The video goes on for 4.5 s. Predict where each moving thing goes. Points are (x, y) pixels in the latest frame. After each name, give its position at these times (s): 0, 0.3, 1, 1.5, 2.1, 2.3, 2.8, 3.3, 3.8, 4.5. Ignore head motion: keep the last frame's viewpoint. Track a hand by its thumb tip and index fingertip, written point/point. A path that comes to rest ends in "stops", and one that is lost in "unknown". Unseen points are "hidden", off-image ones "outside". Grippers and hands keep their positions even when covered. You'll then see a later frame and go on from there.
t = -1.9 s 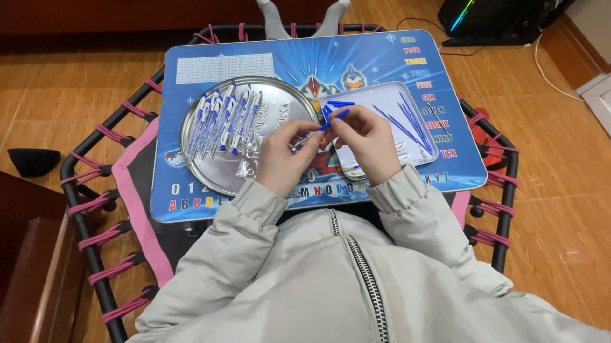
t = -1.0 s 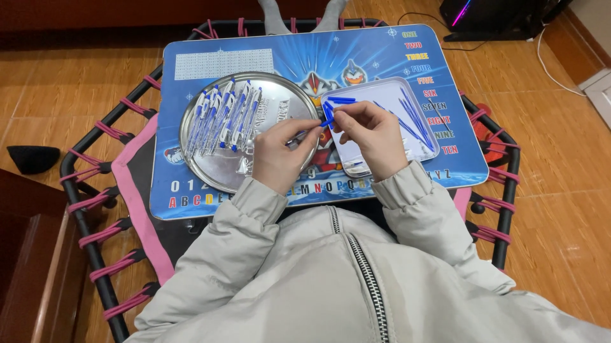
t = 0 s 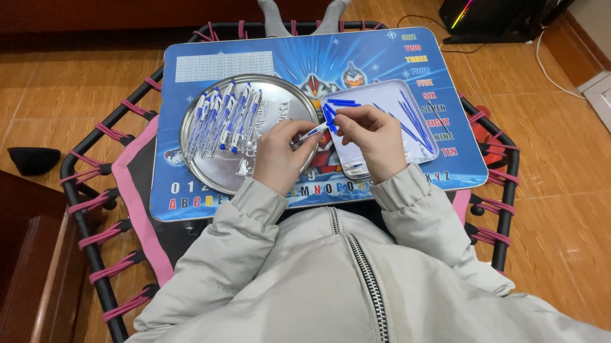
clear pen barrel with white clip: (305, 135) (303, 135) (323, 137) (304, 122) (335, 144) (335, 142) (215, 112) hidden hidden hidden
left hand: (318, 138)/(317, 127) (313, 138)/(313, 129) (338, 149)/(344, 140) (303, 126)/(311, 115) (343, 149)/(351, 142) (341, 150)/(348, 138) (220, 120)/(211, 101) (233, 116)/(218, 104) (240, 116)/(212, 106) (234, 104)/(215, 96)
right hand: (338, 120)/(339, 113) (324, 133)/(321, 121) (338, 125)/(327, 96) (405, 97)/(388, 91) (358, 110)/(358, 85) (358, 110)/(360, 84) (365, 107)/(365, 86) (338, 141)/(336, 127) (339, 162)/(343, 154) (356, 161)/(355, 156)

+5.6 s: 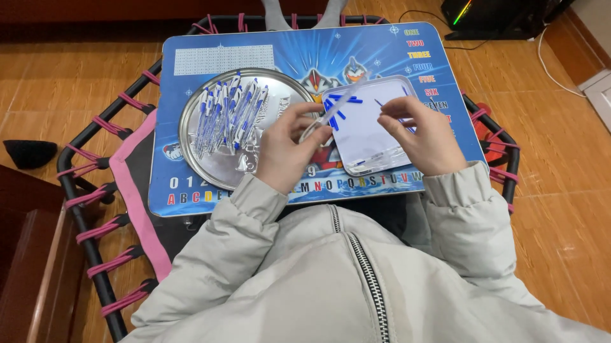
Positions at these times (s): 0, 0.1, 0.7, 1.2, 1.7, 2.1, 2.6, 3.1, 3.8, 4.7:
clear pen barrel with white clip: (329, 112) (316, 93) (301, 104) (301, 103) (301, 102) (303, 108) (306, 118) (304, 117) (304, 115) (312, 123)
thin blue ink refill: hidden hidden hidden hidden hidden (397, 127) (398, 126) (386, 127) (318, 94) (318, 94)
left hand: (331, 131)/(322, 109) (315, 120)/(303, 109) (297, 117)/(295, 111) (297, 118)/(295, 110) (297, 118)/(295, 110) (304, 120)/(302, 108) (321, 121)/(320, 111) (320, 120)/(319, 112) (317, 118)/(317, 116) (329, 130)/(328, 125)
right hand: (380, 119)/(385, 109) (395, 133)/(398, 116) (402, 155)/(398, 146) (407, 128)/(407, 115) (415, 146)/(413, 133) (420, 157)/(423, 149) (421, 150)/(426, 150) (420, 145)/(418, 138) (394, 123)/(394, 112) (339, 132)/(336, 124)

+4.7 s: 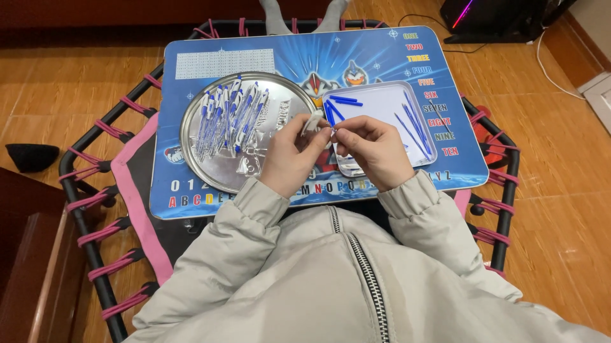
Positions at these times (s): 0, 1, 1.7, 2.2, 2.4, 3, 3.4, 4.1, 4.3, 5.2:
clear pen barrel with white clip: (312, 124) (309, 132) (321, 133) (367, 125) (372, 119) (376, 111) (362, 103) (333, 123) (331, 122) (310, 106)
left hand: (329, 131)/(328, 126) (329, 135)/(327, 131) (333, 139)/(331, 131) (371, 133)/(365, 125) (374, 125)/(372, 117) (377, 120)/(371, 113) (379, 111)/(369, 93) (343, 127)/(345, 115) (344, 125)/(343, 116) (322, 106)/(313, 101)
right hand: (339, 133)/(336, 125) (332, 140)/(330, 135) (353, 110)/(344, 108) (437, 74)/(428, 72) (443, 60)/(435, 56) (416, 58)/(408, 55) (407, 74)/(404, 71) (355, 111)/(353, 105) (351, 117)/(349, 113) (394, 121)/(405, 117)

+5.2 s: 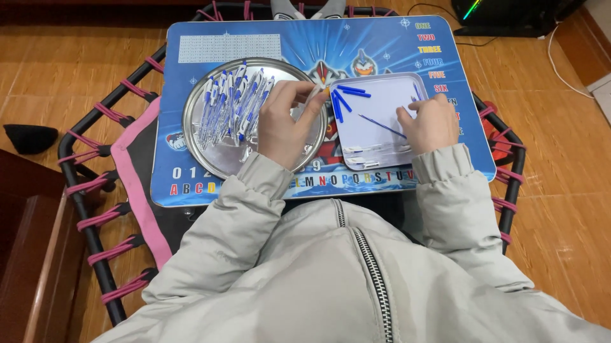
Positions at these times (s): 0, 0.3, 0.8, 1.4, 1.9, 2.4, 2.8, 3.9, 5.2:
clear pen barrel with white clip: (313, 95) (320, 98) (320, 107) (322, 108) (325, 111) (318, 113) (323, 117) (310, 118) (312, 116)
thin blue ink refill: (383, 127) (383, 127) (385, 118) (409, 99) (417, 97) (387, 107) (398, 96) hidden hidden
left hand: (326, 96)/(316, 90) (334, 102)/(324, 94) (336, 107)/(328, 99) (336, 112)/(334, 98) (338, 116)/(334, 101) (335, 114)/(335, 105) (338, 118)/(339, 110) (332, 113)/(329, 107) (332, 113)/(329, 105)
right hand: (400, 114)/(411, 110) (398, 120)/(402, 124) (397, 129)/(401, 130) (404, 111)/(410, 113) (410, 100)/(410, 94) (382, 108)/(378, 102) (401, 88)/(390, 87) (344, 107)/(341, 103) (350, 92)/(347, 81)

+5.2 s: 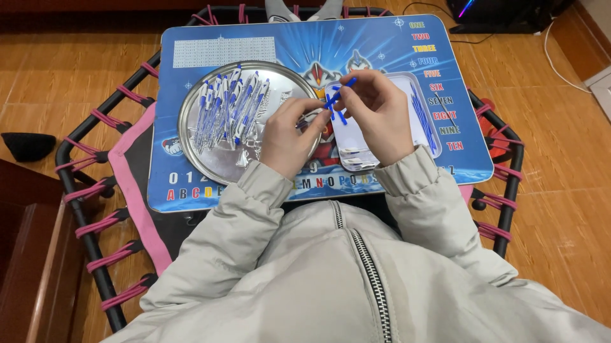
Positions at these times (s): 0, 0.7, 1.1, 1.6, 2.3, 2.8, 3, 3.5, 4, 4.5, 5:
clear pen barrel with white clip: (307, 117) (305, 115) (305, 113) (306, 117) (320, 114) (321, 107) (338, 117) (338, 115) (226, 96) hidden hidden
blue pen plunger: (343, 91) (339, 92) (335, 92) (333, 100) (338, 104) (347, 100) hidden hidden hidden hidden hidden
left hand: (328, 114)/(324, 106) (323, 108)/(324, 98) (322, 107)/(322, 97) (326, 108)/(327, 100) (339, 107)/(341, 109) (319, 113)/(318, 105) (347, 124)/(348, 113) (345, 123)/(342, 111) (236, 107)/(231, 88) (260, 110)/(249, 96) (266, 103)/(258, 88)
right hand: (345, 93)/(341, 82) (347, 91)/(335, 82) (351, 88)/(350, 79) (339, 99)/(341, 88) (334, 120)/(336, 101) (407, 74)/(398, 53) (373, 94)/(369, 54) (374, 92)/(372, 56) (375, 86)/(377, 62) (366, 104)/(361, 97) (370, 155)/(369, 146)

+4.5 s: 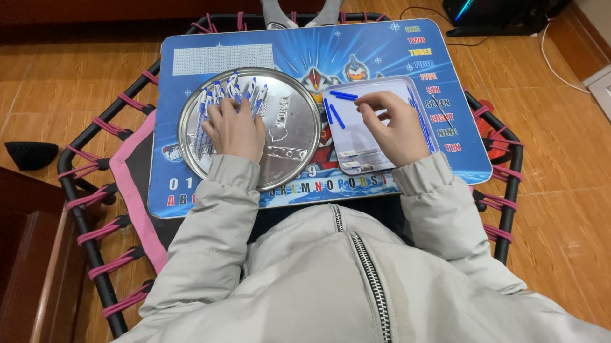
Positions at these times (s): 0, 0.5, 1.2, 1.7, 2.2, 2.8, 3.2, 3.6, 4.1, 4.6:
clear pen barrel with white clip: (365, 152) (369, 155) (380, 137) (340, 115) (334, 123) (333, 127) (334, 136) (335, 135) (333, 135) (332, 129)
clear pen barrel with white clip: hidden hidden hidden hidden (382, 154) (382, 154) (383, 139) (384, 137) (377, 137) (377, 137)
left hand: (257, 116)/(246, 102) (263, 109)/(254, 95) (309, 112)/(307, 98) (348, 128)/(344, 105) (345, 128)/(343, 129) (340, 133)/(341, 134) (340, 140)/(341, 141) (340, 140)/(341, 141) (338, 139)/(338, 141) (340, 136)/(339, 136)
right hand: (361, 109)/(355, 102) (367, 159)/(365, 149) (368, 141)/(366, 136) (344, 129)/(344, 122) (385, 118)/(395, 99) (398, 120)/(405, 108) (415, 154)/(418, 149) (416, 145)/(414, 140) (398, 109)/(397, 100) (378, 125)/(375, 122)

